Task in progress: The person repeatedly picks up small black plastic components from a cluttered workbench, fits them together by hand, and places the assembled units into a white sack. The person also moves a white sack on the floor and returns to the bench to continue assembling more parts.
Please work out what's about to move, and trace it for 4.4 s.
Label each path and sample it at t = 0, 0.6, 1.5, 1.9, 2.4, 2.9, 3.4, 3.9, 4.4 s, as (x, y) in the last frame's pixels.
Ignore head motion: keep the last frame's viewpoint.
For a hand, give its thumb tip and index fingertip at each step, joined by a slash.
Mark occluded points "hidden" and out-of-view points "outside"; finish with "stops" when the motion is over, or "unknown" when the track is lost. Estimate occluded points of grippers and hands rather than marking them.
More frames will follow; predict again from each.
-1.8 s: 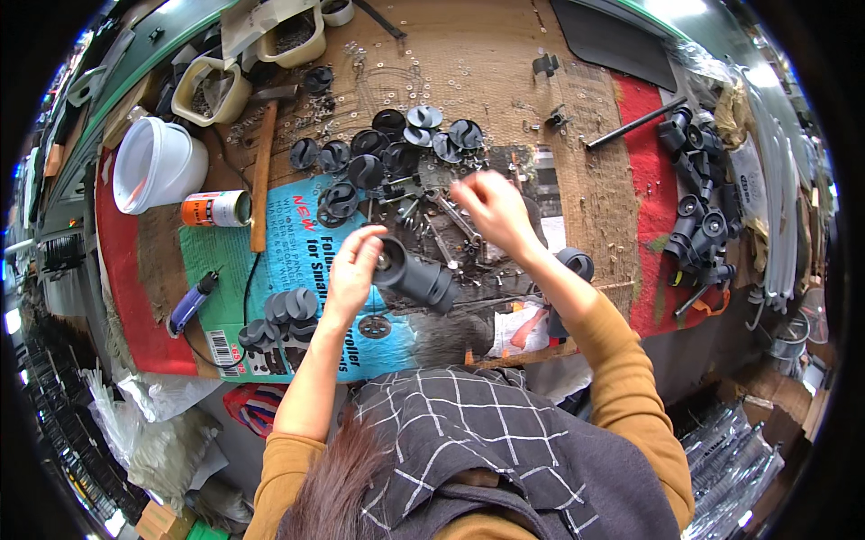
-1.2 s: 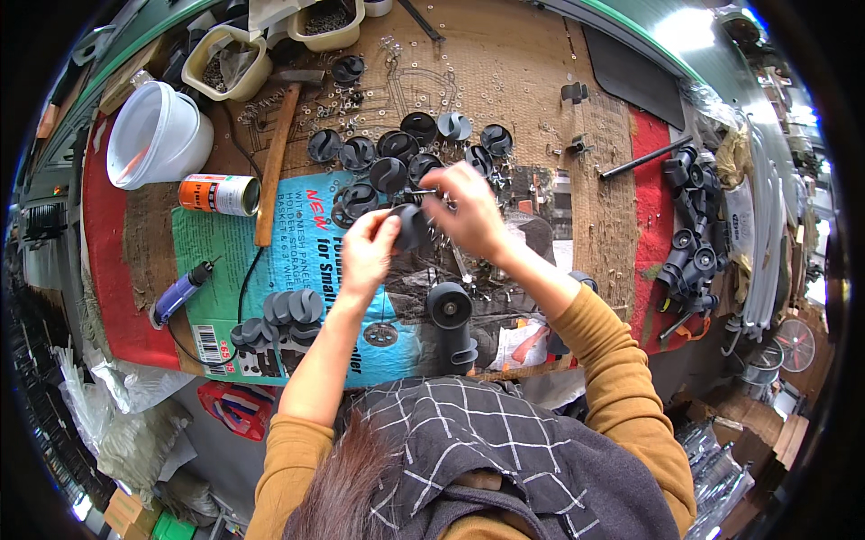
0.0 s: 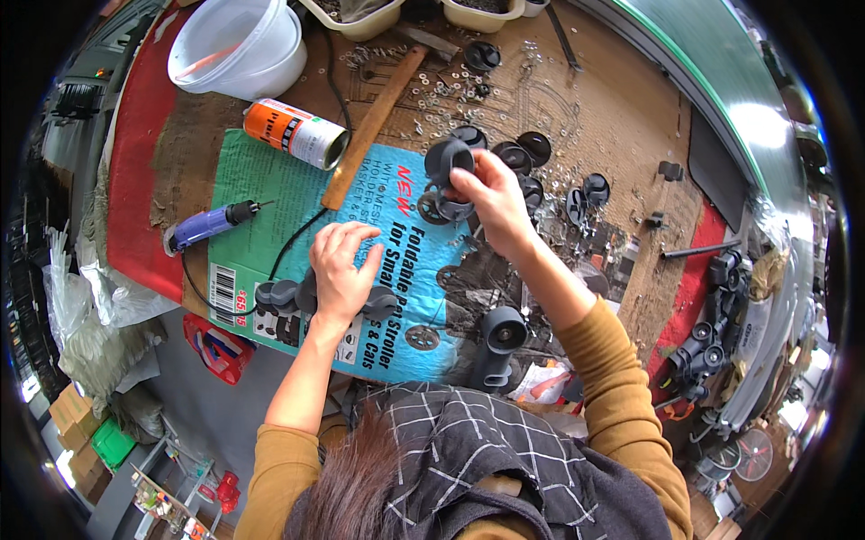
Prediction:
dark gray plastic joint housing: (497, 346) (497, 346) (494, 349) (489, 342) (494, 348) (507, 389) (538, 370) (529, 362) (523, 393)
round black plastic cap: (449, 162) (492, 184) hidden hidden hidden hidden hidden hidden hidden
round gray ridged cap: hidden (365, 268) (501, 321) (494, 314) (507, 323) (527, 333) (556, 347) (540, 348) (540, 377)
left hand: (377, 248)/(375, 235) (350, 256)/(350, 245) (486, 333)/(472, 328) (485, 320)/(484, 290) (494, 347)/(490, 287) (499, 417)/(531, 357) (556, 386)/(543, 312) (509, 307)/(538, 318) (529, 321)/(546, 343)
right hand: (452, 173)/(450, 162) (502, 216)/(508, 201) (505, 339)/(514, 344) (501, 326)/(509, 308) (519, 326)/(515, 314) (526, 387)/(528, 387) (495, 416)/(538, 357) (511, 396)/(549, 361) (537, 397)/(552, 386)

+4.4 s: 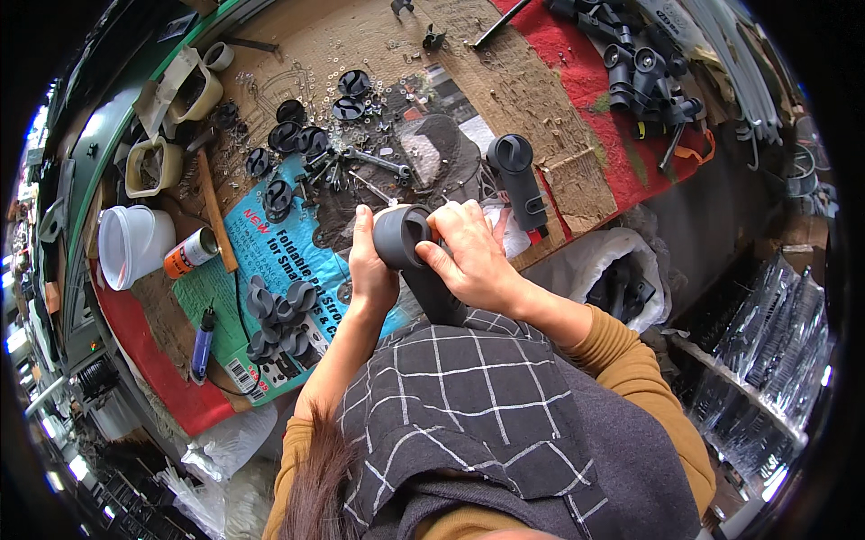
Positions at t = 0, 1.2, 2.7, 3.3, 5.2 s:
dark gray plastic joint housing: (516, 178) (528, 235) hidden hidden hidden
dark gray plastic joint housing: (416, 261) (436, 226) hidden hidden hidden
dark gray plastic joint housing: (619, 76) (619, 76) (617, 72) (378, 242) (403, 251)
round gray ridged cap: (416, 235) (432, 196) hidden hidden hidden
left hand: (355, 209)/(404, 208) (461, 234)/(412, 188) (393, 257)/(395, 249) (374, 219)/(369, 211) (398, 242)/(373, 209)
right hand: (418, 252)/(430, 231) (528, 245)/(494, 221) (598, 86)/(613, 102) (402, 162)/(405, 160) (412, 223)/(407, 212)

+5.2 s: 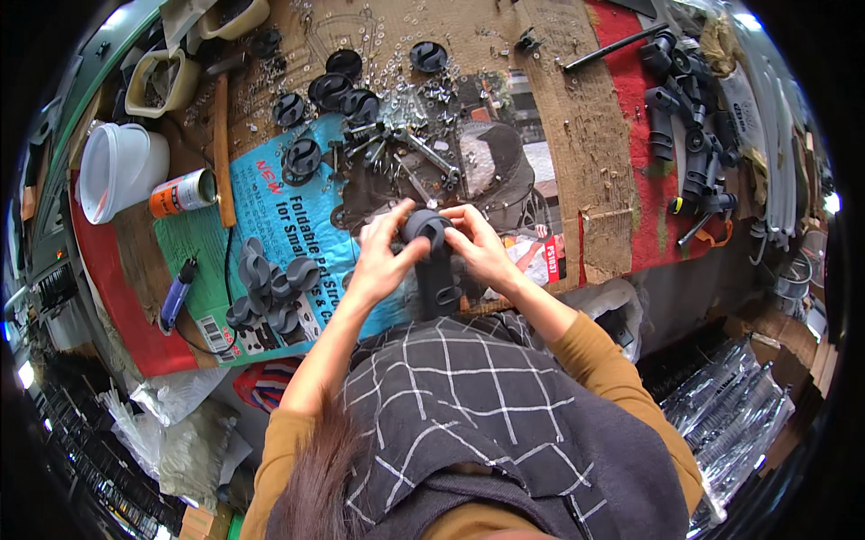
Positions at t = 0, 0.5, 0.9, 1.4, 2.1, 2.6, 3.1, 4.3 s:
dark gray plastic joint housing: (431, 261) (426, 271) (417, 242) (420, 243) (461, 233) (583, 202) stops
dark gray plastic joint housing: (661, 120) (661, 120) (661, 120) (661, 120) (661, 120) (661, 120) (451, 186) (428, 259)
round gray ridged cap: (424, 231) (423, 225) (421, 219) (429, 224) (474, 222) (590, 181) stops
left hand: (427, 248)/(407, 201) (450, 306)/(428, 226) (428, 263)/(393, 198) (354, 205)/(404, 199) (418, 175)/(459, 186) (397, 203)/(396, 195) (398, 155)/(405, 152) (341, 270)/(337, 267)
right hand: (444, 230)/(440, 215) (442, 258)/(452, 258) (426, 298)/(440, 227) (420, 296)/(446, 226) (447, 281)/(495, 200) (630, 143)/(666, 146) (501, 185)/(481, 169) (372, 161)/(381, 154)

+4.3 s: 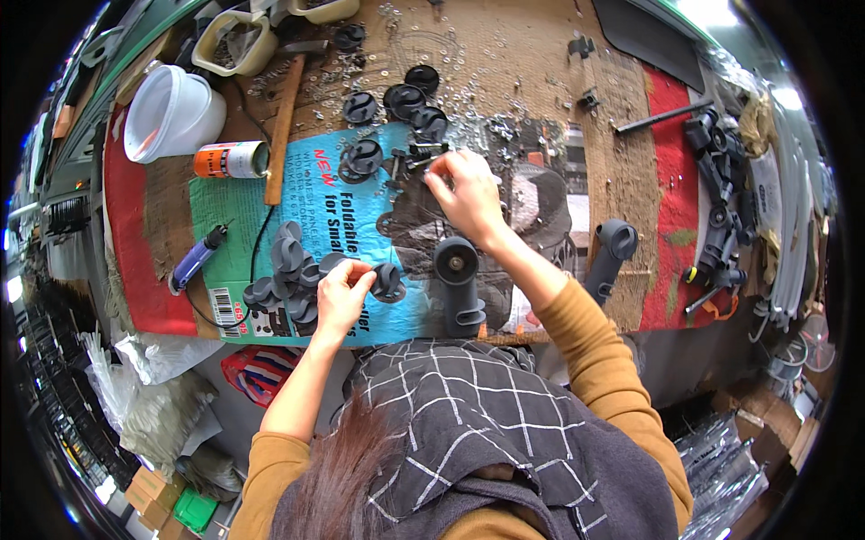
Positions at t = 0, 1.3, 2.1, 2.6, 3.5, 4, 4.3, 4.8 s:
dark gray plastic joint housing: (458, 282) (459, 283) (456, 285) (454, 285) (462, 304) (471, 282) (479, 277) (490, 310)
round gray ridged cap: (335, 267) (455, 256) (453, 257) (452, 256) (475, 262) (494, 267) (500, 264) (516, 297)
left hand: (373, 275)/(369, 271) (442, 263)/(438, 237) (443, 268)/(430, 247) (445, 262)/(440, 237) (475, 342)/(478, 265) (458, 271)/(473, 238) (452, 229)/(484, 242) (488, 248)/(507, 265)
right hand: (431, 178)/(440, 174) (472, 262)/(483, 264) (466, 265)/(479, 255) (460, 265)/(468, 251) (487, 294)/(491, 298) (463, 355)/(497, 276) (475, 339)/(512, 273) (516, 314)/(529, 308)

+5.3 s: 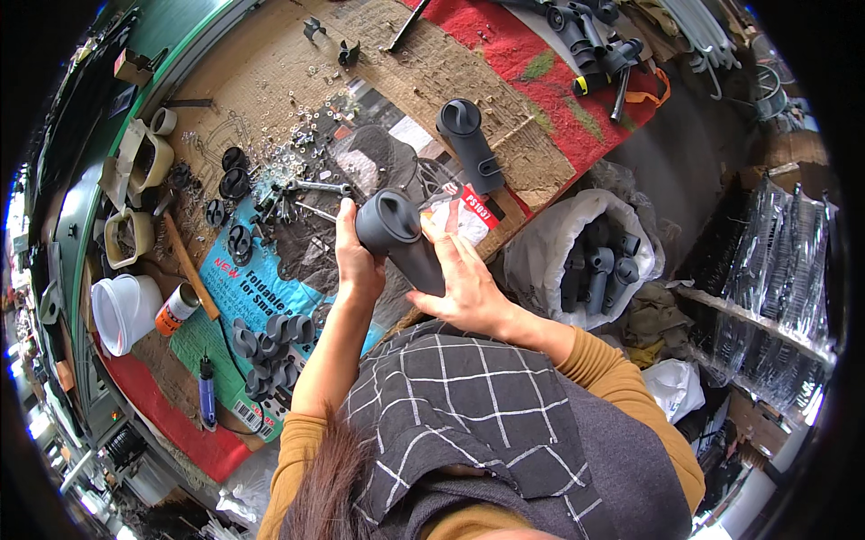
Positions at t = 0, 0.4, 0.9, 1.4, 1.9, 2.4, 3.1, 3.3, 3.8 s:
dark gray plastic joint housing: (469, 142) (469, 142) (507, 191) (580, 285) (581, 243) (557, 268) hidden hidden hidden
dark gray plastic joint housing: (400, 239) (413, 220) (420, 216) (544, 244) (548, 245) (583, 250) hidden hidden hidden
white woven sack: (588, 259) (588, 259) (588, 259) (588, 259) (582, 256) (593, 258) (613, 248) (613, 253) (570, 214)
round gray ridged cap: (459, 116) (459, 116) (521, 155) (613, 265) hidden hidden hidden hidden hidden
round gray ridged cap: (396, 216) (396, 182) (418, 175) (569, 233) hidden hidden hidden hidden hidden
left hand: (339, 201)/(374, 201) (423, 211)/(369, 173) (440, 203)/(391, 160) (562, 254)/(558, 209) (555, 196)/(542, 206) (563, 205)/(561, 208) (564, 238)/(554, 203) (546, 256)/(547, 243) (527, 238)/(526, 230)
right hand: (411, 296)/(428, 214) (448, 193)/(452, 179) (518, 209)/(475, 186) (581, 296)/(564, 274) (561, 267)/(579, 265) (624, 278)/(615, 279) (598, 313)/(580, 307) (579, 333)/(576, 332) (556, 256)/(572, 233)

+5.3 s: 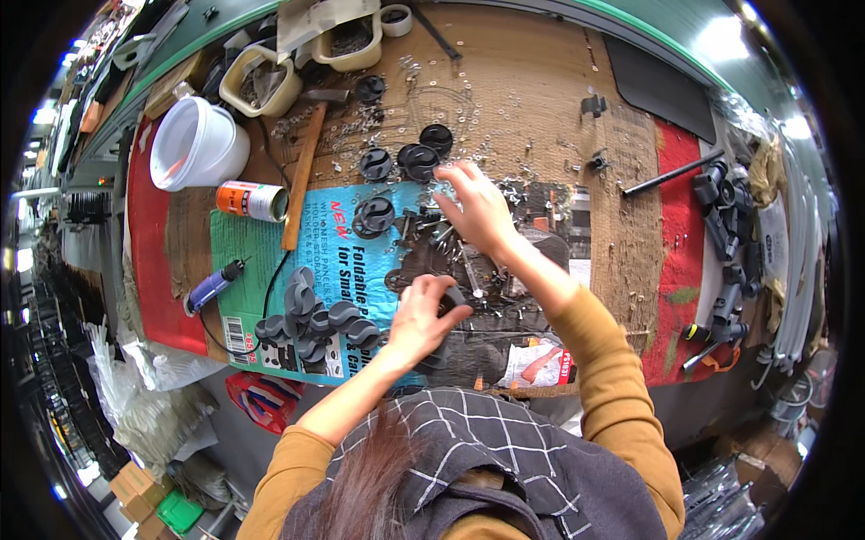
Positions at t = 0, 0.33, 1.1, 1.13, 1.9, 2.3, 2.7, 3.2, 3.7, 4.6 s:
dark gray plastic joint housing: (446, 310) (462, 334) (458, 338) (458, 338) (455, 335) (458, 337) (458, 337) (460, 346) (467, 357) (472, 351)
round gray ridged cap: hidden hidden (461, 289) (460, 296) (456, 309) (455, 312) (456, 314) (467, 324) (471, 323) (479, 322)
round gray ridged cap: (420, 162) (436, 189) (484, 257) stops
left hand: (466, 309)/(450, 280) (464, 302)/(443, 276) (453, 282)/(454, 264) (451, 285)/(452, 264) (450, 314)/(444, 286) (450, 319)/(448, 290) (448, 325)/(447, 293) (457, 358)/(453, 285) (466, 389)/(480, 323) (437, 287)/(469, 294)
right hand: (440, 202)/(443, 171) (441, 195)/(436, 172) (472, 285)/(472, 275) (466, 289)/(466, 280) (467, 317)/(473, 290) (466, 317)/(466, 294) (465, 319)/(468, 296) (481, 312)/(477, 302) (486, 345)/(487, 349) (476, 350)/(501, 327)

